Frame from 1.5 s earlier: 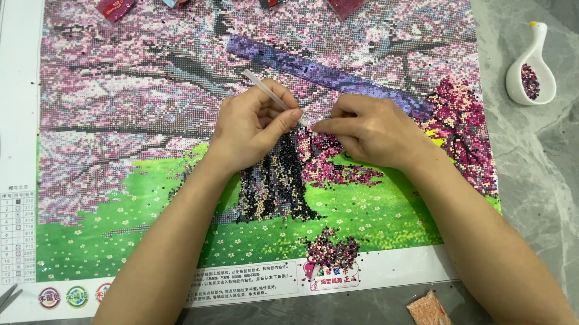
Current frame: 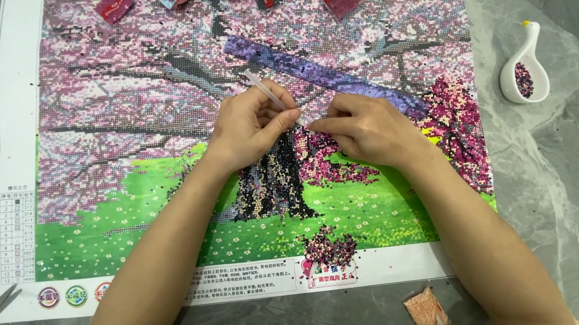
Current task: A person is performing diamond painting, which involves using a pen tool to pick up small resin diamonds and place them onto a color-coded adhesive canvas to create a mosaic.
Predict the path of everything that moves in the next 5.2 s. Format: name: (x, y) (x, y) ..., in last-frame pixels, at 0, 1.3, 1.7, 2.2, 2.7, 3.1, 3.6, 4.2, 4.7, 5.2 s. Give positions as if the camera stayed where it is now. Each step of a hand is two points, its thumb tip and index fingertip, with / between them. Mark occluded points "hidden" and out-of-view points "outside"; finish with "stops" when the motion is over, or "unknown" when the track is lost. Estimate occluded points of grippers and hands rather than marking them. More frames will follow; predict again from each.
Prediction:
translucent diamond painting pen: (273, 97) (275, 98) (278, 100) (279, 100) stops
left hand: (293, 113)/(291, 107) (294, 113)/(293, 109) (295, 115)/(295, 111) (296, 114)/(296, 111) (297, 116)/(297, 112) (298, 116)/(297, 113) (299, 118)/(298, 114) (301, 120)/(298, 116) stops

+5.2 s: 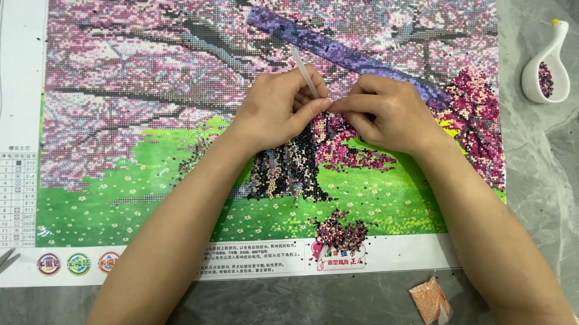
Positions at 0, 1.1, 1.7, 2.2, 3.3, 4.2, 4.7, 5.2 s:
translucent diamond painting pen: (308, 79) (309, 81) (315, 88) (307, 98) (312, 104) (314, 109) stops
left hand: (326, 103)/(324, 98) (326, 103)/(324, 98) (342, 105)/(343, 102) (345, 110)/(338, 103) (351, 107)/(351, 94) (352, 106)/(360, 98) stops
right hand: (348, 103)/(337, 110) (347, 96)/(338, 94) (340, 105)/(337, 90) (342, 108)/(342, 89) (353, 100)/(364, 81) (351, 100)/(360, 90) (351, 101)/(359, 89) (347, 103)/(351, 89)

